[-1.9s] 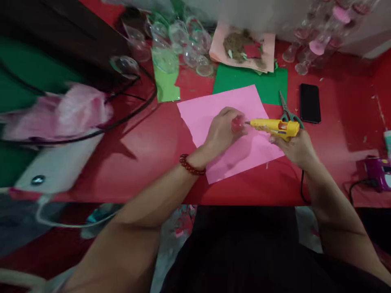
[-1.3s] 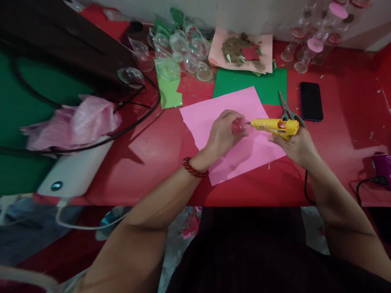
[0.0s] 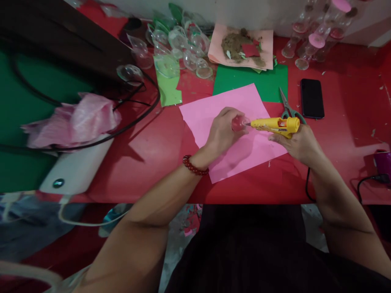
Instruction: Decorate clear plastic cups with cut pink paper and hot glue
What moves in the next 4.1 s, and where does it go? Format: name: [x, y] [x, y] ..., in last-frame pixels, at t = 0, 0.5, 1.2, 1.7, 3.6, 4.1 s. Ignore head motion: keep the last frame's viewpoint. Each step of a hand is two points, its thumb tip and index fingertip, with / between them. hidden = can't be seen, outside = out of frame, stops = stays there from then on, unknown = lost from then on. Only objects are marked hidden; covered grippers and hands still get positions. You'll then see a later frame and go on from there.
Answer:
yellow hot glue gun: [279, 125] [279, 124] [279, 124] [305, 113] [328, 146] [328, 146]
clear plastic cup with red paper disc: [239, 123] [240, 123] [239, 123] [241, 123] [245, 127] [251, 129]
right hand: [262, 135]/[269, 133] [262, 135]/[272, 135] [263, 133]/[272, 134] [289, 120]/[294, 118] [270, 111]/[267, 119] [246, 131]/[250, 104]

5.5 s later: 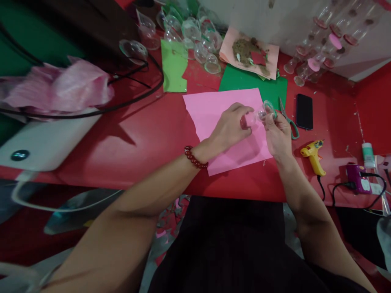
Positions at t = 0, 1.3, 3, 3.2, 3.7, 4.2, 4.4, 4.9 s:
clear plastic cup with red paper disc: [247, 121] [243, 128] [241, 127] [240, 124] [238, 128] [238, 119] [232, 108] [234, 118]
clear plastic cup with white rim: [264, 114] [248, 118] [246, 117] [246, 118] [244, 120] [238, 106] [243, 94] [252, 116]
left hand: [247, 129]/[254, 115] [250, 142]/[249, 115] [250, 137]/[247, 103] [250, 136]/[247, 105] [248, 136]/[249, 114] [249, 125]/[245, 107] [247, 118]/[241, 108] [242, 127]/[245, 112]
right hand: [266, 115]/[258, 112] [238, 136]/[247, 106] [251, 118]/[248, 107] [250, 120]/[248, 104] [240, 126]/[238, 108] [268, 119]/[266, 99] [273, 114]/[266, 107] [261, 119]/[259, 110]

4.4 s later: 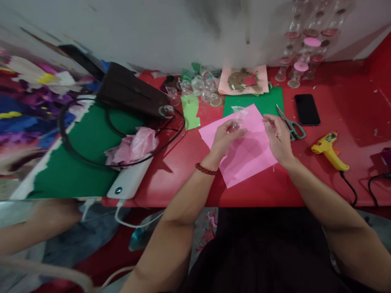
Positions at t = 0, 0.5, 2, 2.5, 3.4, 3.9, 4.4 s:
clear plastic cup with red paper disc: [235, 126] [239, 134] [256, 142] [255, 142] [245, 134] [244, 137] [246, 139]
clear plastic cup with white rim: [239, 113] [252, 128] [257, 138] [255, 138] [254, 128] [251, 133] [253, 134]
left hand: [247, 131]/[241, 124] [247, 139]/[246, 126] [265, 150]/[265, 125] [263, 154]/[263, 128] [251, 141]/[252, 118] [249, 140]/[250, 123] [254, 141]/[253, 124]
right hand: [265, 122]/[260, 117] [257, 129]/[254, 121] [258, 124]/[256, 130] [269, 122]/[268, 127] [251, 134]/[246, 116] [248, 137]/[241, 117] [248, 142]/[244, 114]

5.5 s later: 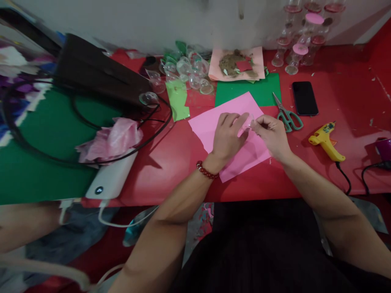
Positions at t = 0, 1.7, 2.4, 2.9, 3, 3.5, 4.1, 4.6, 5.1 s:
clear plastic cup with red paper disc: hidden [245, 127] [253, 126] [254, 124] [256, 124] stops
clear plastic cup with white rim: [250, 125] [242, 116] [237, 114] [240, 113] [242, 113] [251, 119] [251, 120] [248, 121] [247, 121]
left hand: [243, 127]/[248, 115] [250, 122]/[251, 113] [238, 110]/[252, 108] [230, 105]/[243, 103] [233, 107]/[244, 105] [249, 121]/[246, 124] [246, 119]/[249, 125] [242, 121]/[246, 125] [241, 123]/[244, 127]
right hand: [246, 118]/[254, 131] [259, 112]/[254, 108] [241, 134]/[244, 119] [242, 129]/[248, 115] [241, 128]/[247, 114] [245, 124]/[250, 111] [247, 123]/[251, 113] [245, 127]/[249, 119] [243, 126]/[249, 118]

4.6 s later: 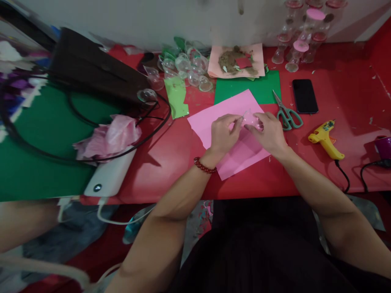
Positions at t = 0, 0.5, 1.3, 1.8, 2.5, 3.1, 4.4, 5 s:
clear plastic cup with white rim: [247, 119] [247, 119] [245, 117] [241, 111] [209, 90] [242, 106] [250, 122] [248, 125]
left hand: [242, 119]/[246, 123] [240, 121]/[244, 125] [241, 114]/[244, 119] [235, 107]/[236, 113] [202, 96]/[203, 97] [237, 108]/[236, 110] [249, 118]/[245, 124] [243, 110]/[239, 125]
right hand: [244, 124]/[249, 117] [243, 124]/[249, 116] [243, 123]/[246, 113] [243, 126]/[251, 113] [248, 132]/[256, 116] [255, 136]/[256, 117] [239, 129]/[242, 110] [241, 138]/[242, 115]

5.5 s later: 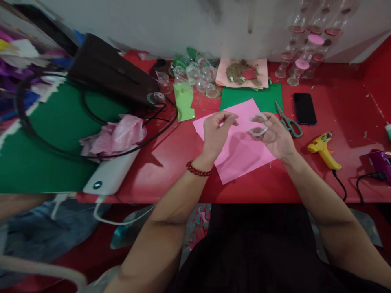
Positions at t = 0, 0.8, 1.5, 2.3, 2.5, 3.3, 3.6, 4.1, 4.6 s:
clear plastic cup with white rim: [258, 126] [260, 129] [253, 135] [252, 133] [251, 133] [252, 133] [252, 132] [246, 129] [243, 127]
left hand: [234, 114]/[238, 118] [264, 147]/[261, 120] [264, 146]/[261, 123] [261, 149]/[261, 120] [259, 148]/[261, 120] [262, 149]/[260, 122] [260, 151]/[260, 121] [254, 145]/[257, 119] [244, 134]/[253, 114]
right hand: [264, 118]/[252, 116] [250, 127]/[259, 128] [261, 127]/[259, 129] [262, 129]/[259, 134] [259, 125]/[264, 134] [255, 130]/[256, 132] [256, 130]/[256, 133] [256, 122]/[263, 135] [262, 115]/[267, 128]

